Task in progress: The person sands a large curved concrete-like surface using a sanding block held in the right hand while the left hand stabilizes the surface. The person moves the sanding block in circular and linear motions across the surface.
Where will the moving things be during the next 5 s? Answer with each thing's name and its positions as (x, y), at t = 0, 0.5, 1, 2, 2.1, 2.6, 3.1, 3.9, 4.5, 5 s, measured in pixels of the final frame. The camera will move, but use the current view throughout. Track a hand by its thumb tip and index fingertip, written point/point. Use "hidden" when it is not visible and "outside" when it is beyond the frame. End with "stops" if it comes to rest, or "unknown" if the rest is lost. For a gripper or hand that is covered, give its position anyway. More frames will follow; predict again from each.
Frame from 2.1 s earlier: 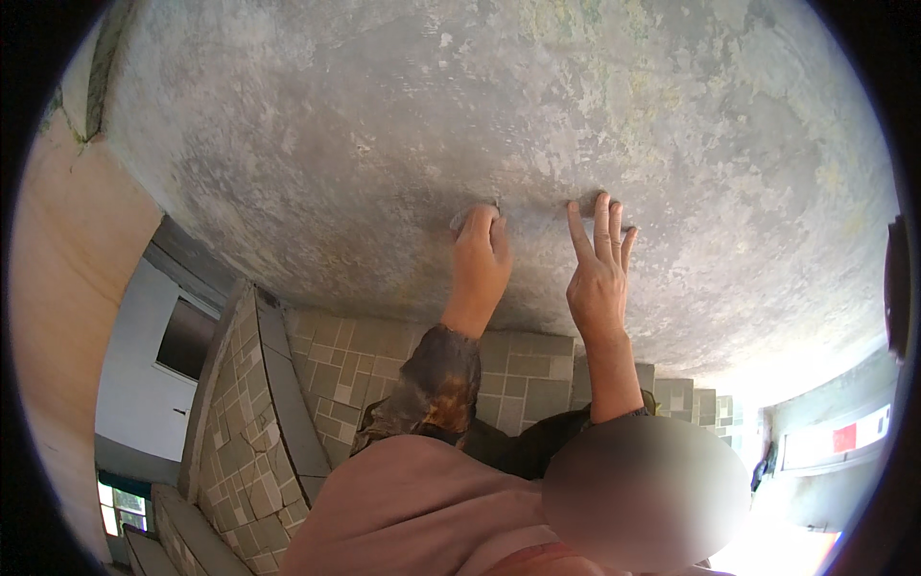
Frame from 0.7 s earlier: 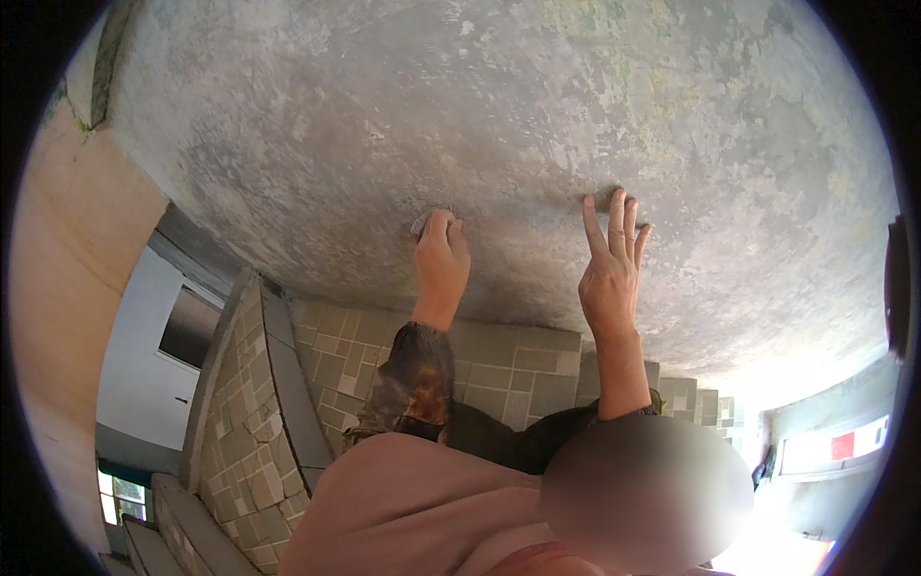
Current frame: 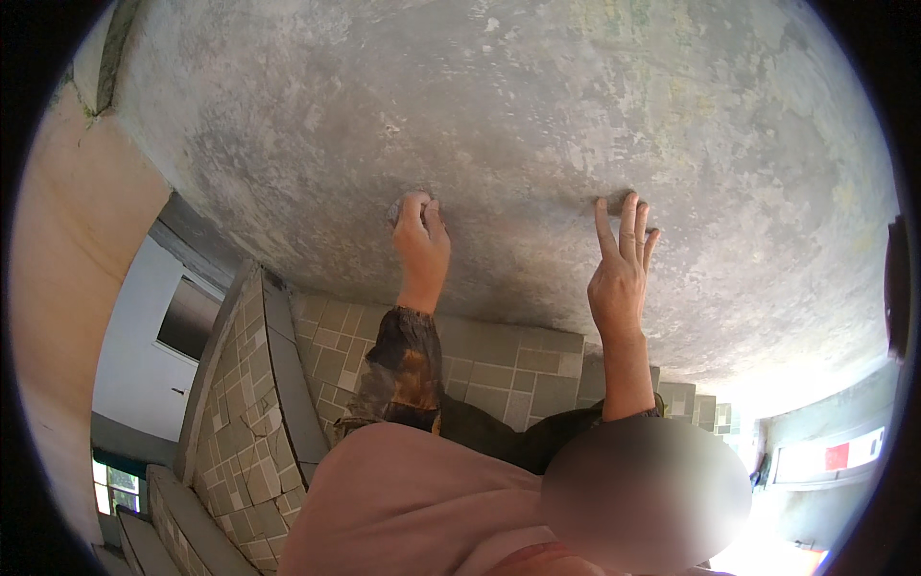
reddish-brown sandpaper piece: (407, 210) (458, 260) (477, 297) (486, 248) (482, 221) (466, 208) (453, 220) (437, 241) (436, 252) (430, 271)
left hand: (433, 210)/(432, 213) (441, 245)/(443, 245) (447, 277)/(456, 272) (450, 289)/(440, 255) (449, 279)/(439, 246) (451, 284)/(436, 251) (442, 283)/(433, 250) (419, 277)/(400, 245) (407, 277)/(393, 246) (400, 286)/(386, 256)
right hand: (622, 262)/(599, 200) (622, 258)/(601, 198) (480, 286)/(501, 238) (487, 256)/(482, 234) (492, 236)/(475, 210) (484, 231)/(453, 203) (459, 236)/(443, 215) (433, 253)/(430, 239) (439, 262)/(430, 250) (439, 278)/(426, 267)

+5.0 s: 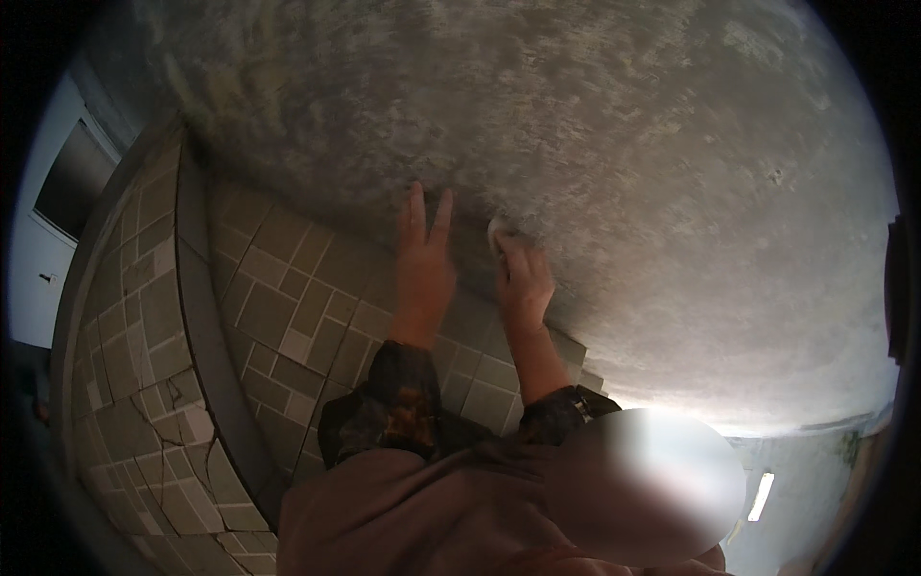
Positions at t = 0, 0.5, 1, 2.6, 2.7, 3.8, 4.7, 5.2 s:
reddish-brown sandpaper piece: (498, 239) (484, 261) (502, 280) (475, 277) (478, 271) (439, 230) (413, 249) (405, 241)
right hand: (504, 252)/(500, 234) (486, 271)/(480, 251) (505, 287)/(498, 268) (486, 283)/(476, 267) (487, 279)/(477, 263) (448, 247)/(441, 231) (417, 261)/(409, 239) (418, 260)/(409, 243)

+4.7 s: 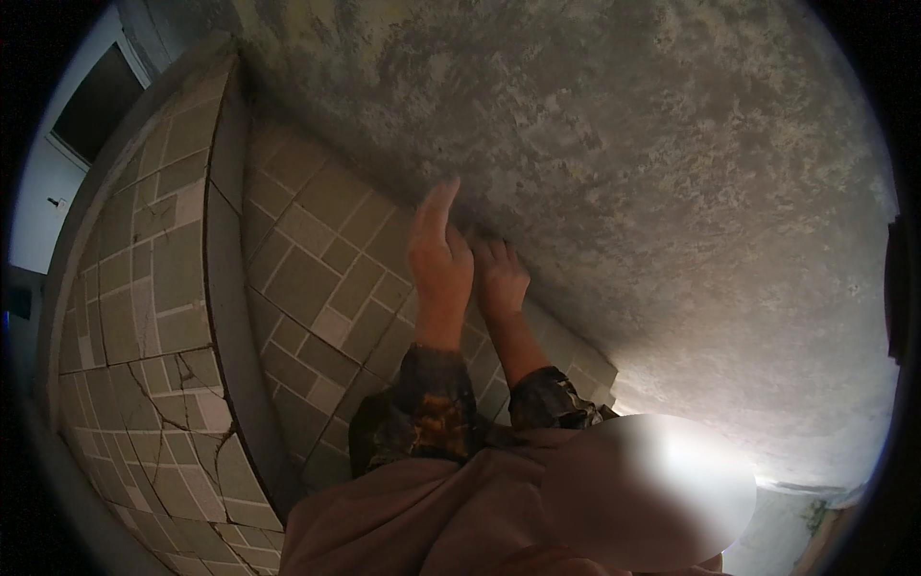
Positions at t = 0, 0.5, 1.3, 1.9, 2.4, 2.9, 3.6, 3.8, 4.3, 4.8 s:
reddish-brown sandpaper piece: (479, 242) (469, 231) (490, 254) (422, 226) (448, 221) (460, 230) (464, 218) (436, 224) (462, 214) (467, 202)
left hand: (443, 221)/(453, 178) (413, 216)/(413, 172) (467, 233)/(469, 219) (438, 229)/(427, 225) (463, 222)/(458, 225) (461, 224)/(455, 219) (466, 220)/(466, 216) (448, 217)/(447, 213) (466, 216)/(466, 214) (467, 203)/(467, 197)
right hand: (480, 255)/(477, 231) (478, 254)/(474, 234) (500, 242)/(492, 223) (677, 290)/(714, 277) (527, 251)/(513, 212) (514, 247)/(495, 211) (519, 246)/(496, 212) (512, 247)/(496, 211) (510, 247)/(495, 212) (530, 252)/(519, 216)

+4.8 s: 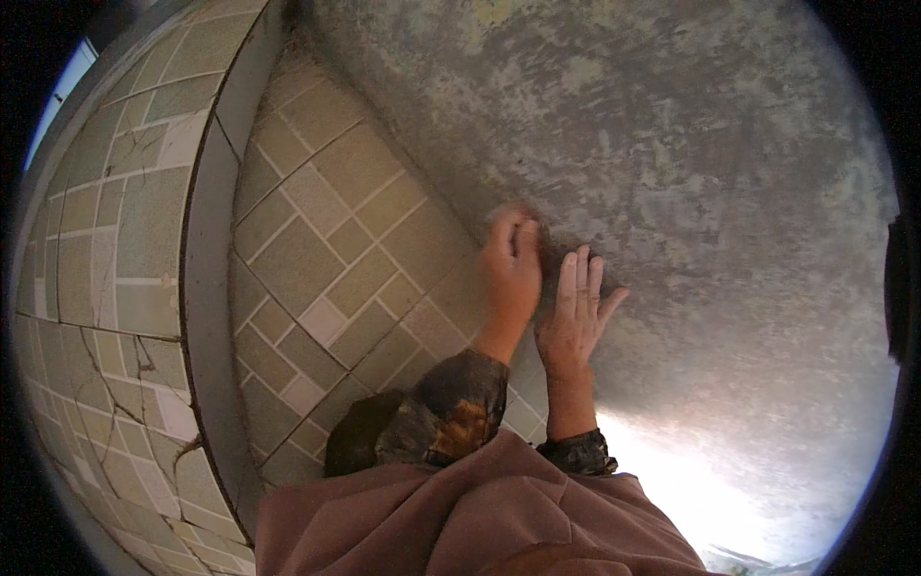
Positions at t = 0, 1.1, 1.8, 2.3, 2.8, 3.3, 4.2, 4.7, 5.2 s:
reddish-brown sandpaper piece: (512, 217) (497, 175) (508, 169) (637, 251) (793, 407) (794, 425) (737, 426) (736, 427) (759, 472)
left hand: (514, 220)/(512, 211) (503, 179)/(498, 174) (520, 177)/(513, 164) (657, 274)/(648, 267) (779, 421)/(780, 416) (774, 438)/(778, 436) (725, 434)/(729, 432) (724, 435)/(729, 432) (770, 470)/(767, 461)
right hand: (562, 290)/(568, 254) (558, 242)/(555, 188) (569, 255)/(568, 198) (699, 371)/(723, 334) (729, 425)/(763, 410) (747, 427)/(779, 429) (744, 448)/(777, 447) (740, 449)/(774, 444) (754, 464)/(776, 460)

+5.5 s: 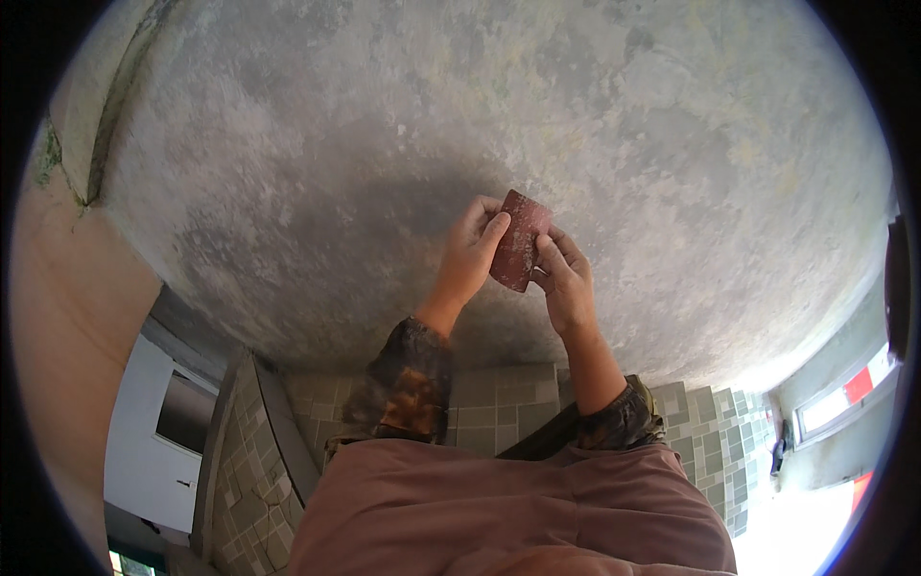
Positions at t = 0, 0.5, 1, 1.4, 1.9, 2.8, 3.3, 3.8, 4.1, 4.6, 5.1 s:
reddish-brown sandpaper piece: (520, 240) (575, 237) (590, 233) (590, 225) (544, 230) (481, 113) (502, 83) (487, 23) outside outside outside
left hand: (510, 213)/(513, 212) (514, 195)/(520, 145) (450, 157)/(417, 111) (376, 169)/(325, 150) (419, 228)/(355, 190) (443, 234)/(402, 185) (437, 92)/(406, 47) (433, 75)/(404, 28) (434, 80)/(405, 32) outside outside
right hand: (539, 237)/(535, 223) (575, 230)/(576, 223) (589, 233)/(594, 223) (581, 239)/(587, 214) (539, 258)/(520, 244) (486, 144)/(458, 132) (509, 99)/(471, 86) (490, 38)/(456, 24) outside outside outside

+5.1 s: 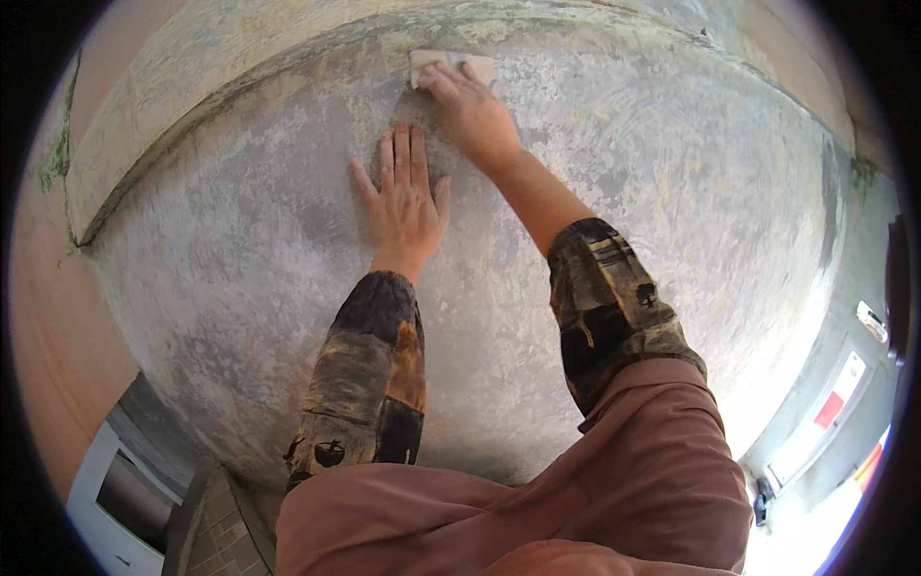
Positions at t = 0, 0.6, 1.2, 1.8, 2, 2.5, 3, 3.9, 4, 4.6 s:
reddish-brown sandpaper piece: (452, 69) (480, 51) (463, 44) (468, 82) (486, 83) (482, 89) (430, 75) (466, 57) (454, 58) (457, 54)
left hand: (442, 178)/(417, 131) (436, 110)/(417, 66) (439, 111)/(412, 66) (436, 148)/(408, 103) (435, 159)/(407, 112) unknown
right hand: (448, 95)/(431, 73) (476, 71)/(459, 52) (452, 63)/(439, 44) (463, 108)/(440, 90) (477, 111)/(456, 93) (477, 116)/(458, 94) (417, 100)/(400, 79) (442, 66)/(427, 50) (436, 67)/(421, 52) (453, 64)/(441, 42)

